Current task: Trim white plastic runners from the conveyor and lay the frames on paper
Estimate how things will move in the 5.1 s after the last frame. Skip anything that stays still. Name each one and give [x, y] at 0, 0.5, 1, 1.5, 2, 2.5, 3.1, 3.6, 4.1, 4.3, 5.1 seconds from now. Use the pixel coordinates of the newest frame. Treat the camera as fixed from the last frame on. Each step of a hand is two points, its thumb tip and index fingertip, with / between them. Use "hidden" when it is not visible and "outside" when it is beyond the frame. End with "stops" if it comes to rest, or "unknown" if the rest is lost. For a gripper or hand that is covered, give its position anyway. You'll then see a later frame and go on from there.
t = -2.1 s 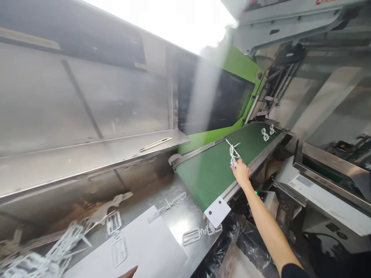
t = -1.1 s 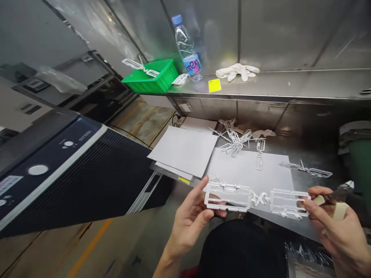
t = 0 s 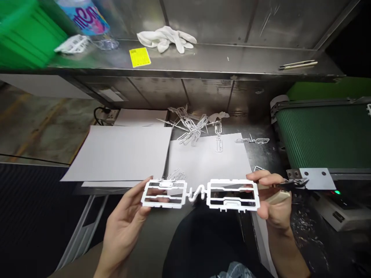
white plastic runner with frames: [198, 193] [194, 195] [188, 200] [208, 195] [213, 198] [190, 174] [200, 183] [205, 178] [211, 168] [210, 166] hidden
cutters with cream handles: [287, 188] [274, 184] [273, 195] [262, 163] [257, 165] [247, 171] [206, 196] [207, 187] [209, 176] [218, 168] outside
single white plastic frame: hidden hidden hidden hidden hidden hidden hidden hidden [197, 179] [183, 180] hidden
left hand: [148, 204]/[148, 181] [142, 202]/[142, 201] [136, 206]/[137, 205] [165, 225]/[173, 220] [186, 207]/[185, 226] [184, 207]/[179, 188] [183, 208]/[180, 191] [192, 199]/[190, 183] [197, 184]/[193, 173] [187, 183]/[180, 174] unknown
right hand: [256, 212]/[262, 182] [250, 185]/[247, 189] [245, 197]/[243, 195] [242, 167]/[243, 166] [239, 165]/[244, 168] [243, 170]/[238, 172] [198, 196]/[205, 205] [203, 183]/[207, 196] [208, 176]/[211, 181] [213, 175]/[215, 166] unknown

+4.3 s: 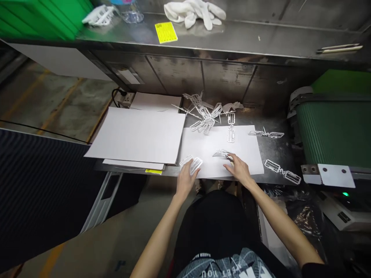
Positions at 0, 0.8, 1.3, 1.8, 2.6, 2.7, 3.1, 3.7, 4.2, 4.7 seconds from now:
white plastic runner with frames: hidden outside outside [311, 134] [227, 178] [221, 182] [202, 184] [205, 190] [194, 189] [189, 197]
cutters with cream handles: [230, 158] hidden outside outside [286, 162] [286, 162] [283, 162] [278, 162] [276, 177] [265, 165]

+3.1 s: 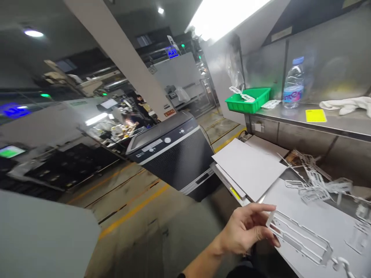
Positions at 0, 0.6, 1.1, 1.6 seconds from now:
white plastic runner with frames: [339, 264] [335, 275] [312, 257] [301, 259]
left hand: [276, 242]/[277, 211] [259, 227]/[265, 205] [253, 215]/[256, 198] [252, 210]/[244, 230]

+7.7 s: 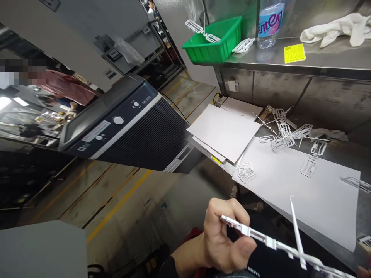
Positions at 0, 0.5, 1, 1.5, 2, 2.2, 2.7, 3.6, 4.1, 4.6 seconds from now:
white plastic runner with frames: [303, 258] [279, 210] [281, 209] [267, 196] [259, 181] [263, 185] [269, 198] [266, 195] [287, 212] hidden
cutters with cream handles: hidden hidden hidden [349, 215] [329, 219] [285, 214] [278, 213] [286, 192] [302, 226] hidden
left hand: [246, 244]/[230, 225] [235, 176]/[234, 195] [236, 177]/[235, 202] [235, 177]/[234, 180] [254, 187]/[254, 189] [258, 189]/[255, 192] [264, 202]/[261, 204] [253, 169]/[250, 167] [293, 189]/[292, 180] [358, 250]/[369, 251]

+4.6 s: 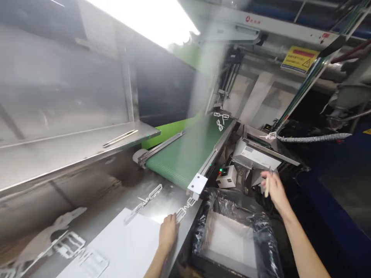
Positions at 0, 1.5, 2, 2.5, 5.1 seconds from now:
white plastic runner with frames: [185, 209] outside outside outside hidden
cutters with cream handles: hidden [125, 250] [158, 229] hidden outside

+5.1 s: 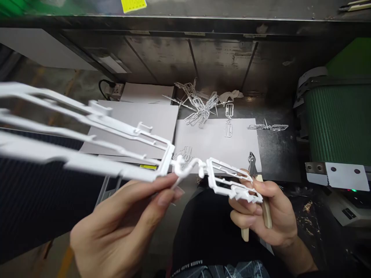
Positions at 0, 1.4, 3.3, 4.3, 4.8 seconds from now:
white plastic runner with frames: [189, 167] [184, 176] [174, 157] [156, 183] [150, 207]
cutters with cream handles: [254, 176] [257, 182] [284, 203] [262, 185] [251, 182]
left hand: [168, 194]/[167, 179] [162, 192]/[155, 174] [223, 224]/[220, 222] [220, 234]/[224, 231] [218, 244]/[225, 225]
right hand: [252, 183]/[253, 195] [248, 180]/[249, 191] [244, 199]/[245, 213] [237, 195]/[236, 205] [232, 196]/[230, 205]

